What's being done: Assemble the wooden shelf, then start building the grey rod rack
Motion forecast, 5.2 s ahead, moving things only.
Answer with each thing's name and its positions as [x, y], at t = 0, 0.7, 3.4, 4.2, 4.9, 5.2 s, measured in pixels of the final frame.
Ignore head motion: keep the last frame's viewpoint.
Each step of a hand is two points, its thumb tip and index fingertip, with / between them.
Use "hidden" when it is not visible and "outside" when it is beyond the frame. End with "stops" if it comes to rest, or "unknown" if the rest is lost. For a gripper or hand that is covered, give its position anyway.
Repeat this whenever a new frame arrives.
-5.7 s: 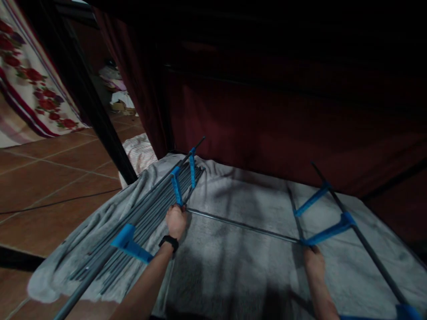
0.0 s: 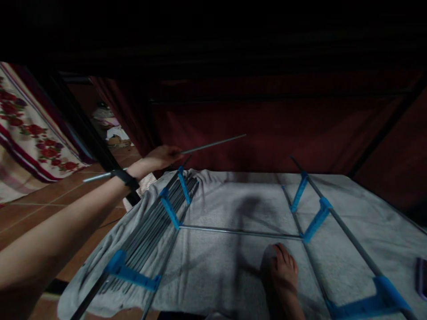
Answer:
grey rod rack frame with blue brackets: [240, 233] [240, 233] [238, 256] [236, 254] [234, 254] [231, 255]
grey metal rod: [175, 156] [230, 202] [229, 214] [229, 214] [222, 216] [226, 222]
left hand: [181, 156]/[181, 156] [228, 205]/[234, 201] [168, 252]/[169, 249] [179, 250]/[178, 244] [214, 220]/[220, 218] [215, 226]/[222, 224]
right hand: [277, 260]/[275, 248] [277, 260]/[273, 248] [311, 264]/[314, 261] [303, 280]/[305, 266] [276, 264]/[263, 257] [279, 267]/[267, 253]

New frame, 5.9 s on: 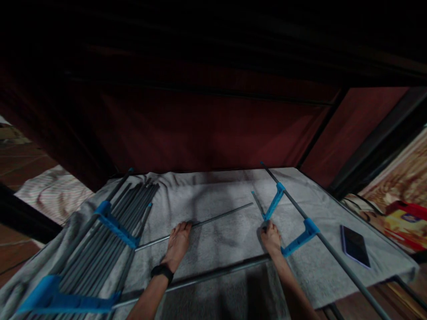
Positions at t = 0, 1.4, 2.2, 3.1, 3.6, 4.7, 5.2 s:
left hand: [183, 234]/[192, 226] [183, 232]/[187, 227] [182, 236]/[187, 230] [220, 277]/[222, 276] [219, 277]/[222, 274] [183, 240]/[188, 231] [176, 245]/[184, 236]
right hand: [265, 230]/[269, 222] [288, 274]/[289, 261] [284, 260]/[285, 257] [285, 259]/[284, 254] [284, 259]/[282, 255] [273, 279]/[276, 269] [265, 279]/[263, 271]

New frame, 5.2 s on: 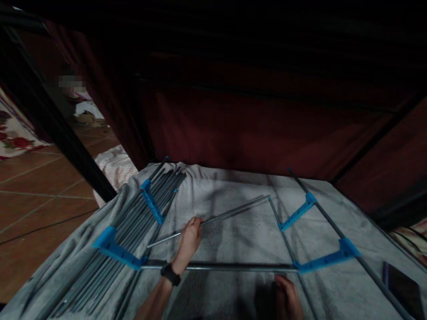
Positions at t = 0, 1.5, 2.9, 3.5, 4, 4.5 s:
grey metal rod: [211, 220] [230, 240] [209, 222] [194, 218] [216, 191] [232, 213]
left hand: [196, 229]/[203, 223] [169, 233]/[171, 226] [209, 221]/[206, 212] [221, 225]/[215, 207] [212, 214]/[214, 201] [216, 220]/[228, 205]
right hand: [277, 287]/[275, 280] [269, 249]/[269, 248] [255, 241]/[258, 240] [240, 244]/[237, 242] [249, 251]/[248, 247] [252, 251]/[253, 247]

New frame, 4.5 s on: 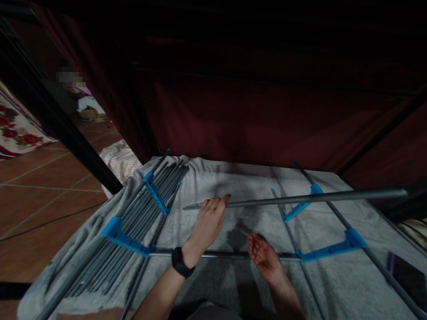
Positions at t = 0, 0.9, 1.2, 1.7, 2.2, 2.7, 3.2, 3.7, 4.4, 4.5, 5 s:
grey metal rod: [235, 204] [222, 223] [221, 225] [219, 223] [221, 218] [221, 217] [220, 217] [220, 221] [226, 222] stops
left hand: [219, 211]/[231, 197] [210, 229]/[222, 222] [210, 230]/[220, 225] [199, 228]/[206, 224] [198, 226]/[205, 220] [196, 224]/[200, 218] [191, 226]/[197, 218] [191, 226]/[197, 218] [194, 225]/[201, 220] stops
right hand: [255, 241]/[256, 237] [262, 232]/[262, 229] [263, 230]/[265, 227] [259, 222]/[260, 222] [257, 213]/[260, 213] [258, 212]/[261, 215] [257, 213]/[261, 215] [259, 222]/[261, 221] [265, 224]/[265, 224] stops

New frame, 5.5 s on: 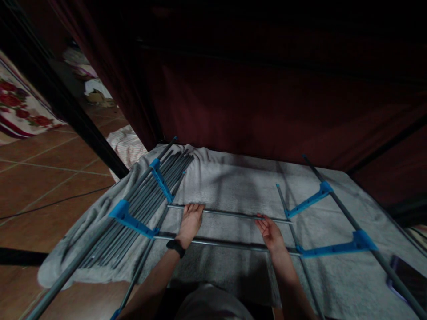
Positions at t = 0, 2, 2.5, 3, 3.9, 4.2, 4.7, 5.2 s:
left hand: [198, 214]/[206, 209] [175, 206]/[170, 204] [169, 207]/[165, 206] [174, 207]/[175, 206] [184, 208]/[182, 211] stops

